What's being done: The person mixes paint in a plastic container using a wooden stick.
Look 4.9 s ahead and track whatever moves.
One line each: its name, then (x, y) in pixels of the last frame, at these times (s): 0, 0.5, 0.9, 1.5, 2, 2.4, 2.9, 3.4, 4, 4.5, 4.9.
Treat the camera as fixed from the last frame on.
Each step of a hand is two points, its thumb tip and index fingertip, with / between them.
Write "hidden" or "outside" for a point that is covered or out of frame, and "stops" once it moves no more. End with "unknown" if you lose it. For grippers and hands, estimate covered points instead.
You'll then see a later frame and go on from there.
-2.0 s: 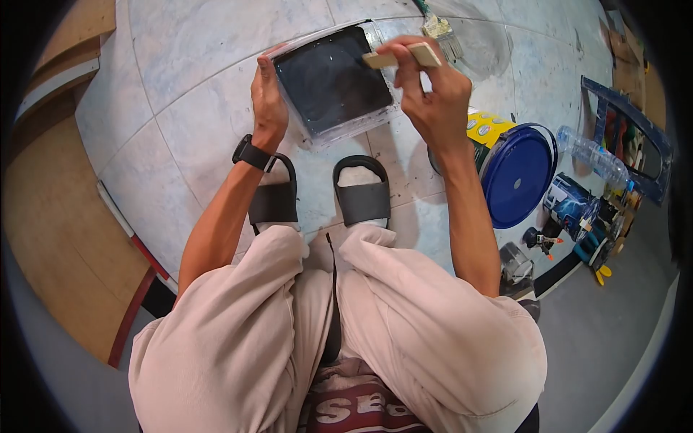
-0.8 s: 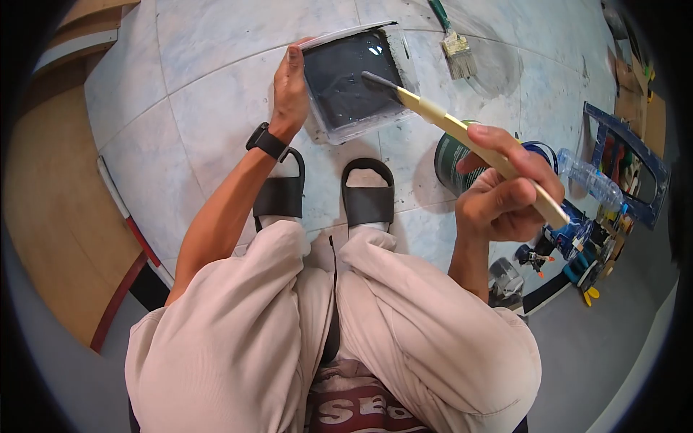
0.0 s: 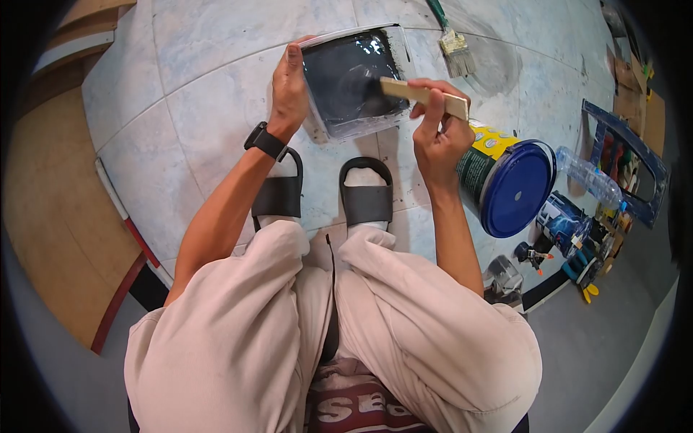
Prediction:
wooden stirring stick: (417, 95) (411, 68) (402, 68) (424, 68) (399, 61) (373, 64) (375, 81) (378, 110) (397, 137) (428, 120) (430, 129)
right hand: (419, 94)/(414, 88) (430, 66)/(417, 66) (423, 62)/(410, 63) (432, 61)/(422, 60) (421, 57)/(408, 58) (380, 58)/(377, 56) (372, 67)/(374, 65) (377, 102)/(378, 98) (396, 152)/(403, 139) (429, 126)/(434, 115) (437, 128)/(433, 121)

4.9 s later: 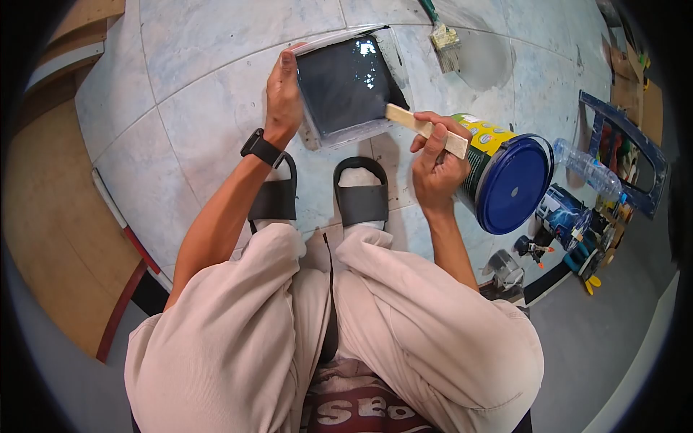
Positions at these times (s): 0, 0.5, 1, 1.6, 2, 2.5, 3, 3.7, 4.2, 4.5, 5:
wooden stirring stick: (422, 128) (420, 91) (405, 68) (421, 75) (368, 67) (364, 88) (364, 103) (379, 54) (426, 103) (387, 92) (425, 106)
right hand: (429, 126)/(425, 119) (425, 86)/(422, 85) (421, 67)/(410, 66) (425, 72)/(419, 68) (369, 65)/(368, 62) (367, 82)/(367, 77) (364, 97)/(366, 90) (372, 62)/(372, 50) (432, 91)/(424, 92) (421, 84)/(407, 82) (449, 94)/(433, 96)

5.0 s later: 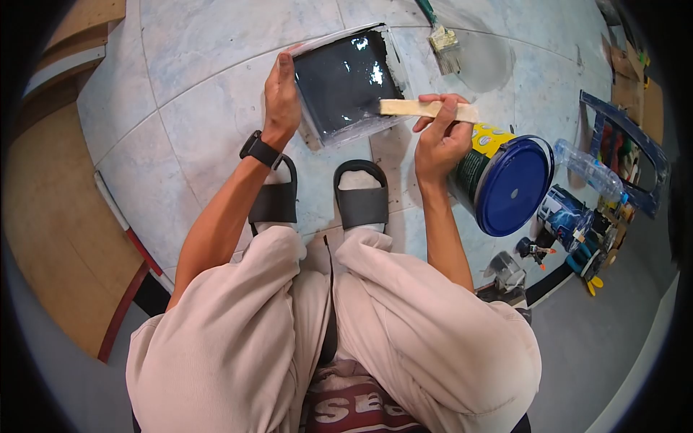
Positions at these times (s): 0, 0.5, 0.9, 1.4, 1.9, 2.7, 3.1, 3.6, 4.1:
wooden stirring stick: (422, 108) (420, 99) (397, 98) (461, 120) (461, 116) (402, 105) (406, 84) (408, 96) (415, 77)
right hand: (446, 96)/(430, 98) (456, 88)/(441, 87) (460, 92)/(442, 90) (557, 177)/(540, 139) (556, 165)/(536, 133) (441, 94)/(426, 94) (430, 87)/(420, 79) (435, 81)/(423, 81) (428, 71)/(414, 72)

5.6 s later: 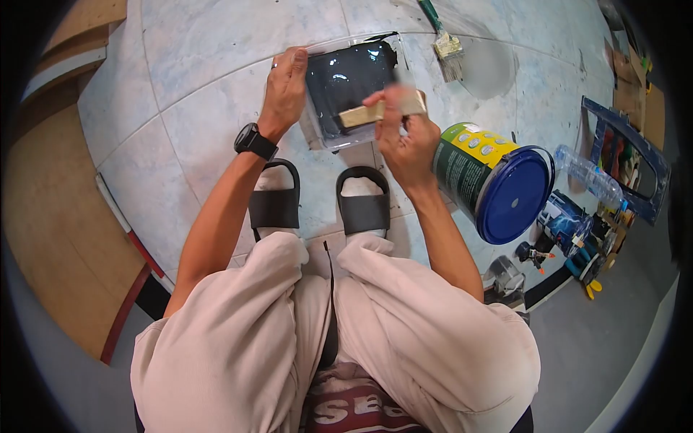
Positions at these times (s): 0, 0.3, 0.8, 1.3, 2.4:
wooden stirring stick: (378, 111) (380, 119) (426, 101) (360, 108) (386, 114)
right hand: (384, 96)/(380, 96) (387, 111)/(382, 111) (432, 101)/(429, 95) (367, 104)/(368, 97) (391, 100)/(387, 98)

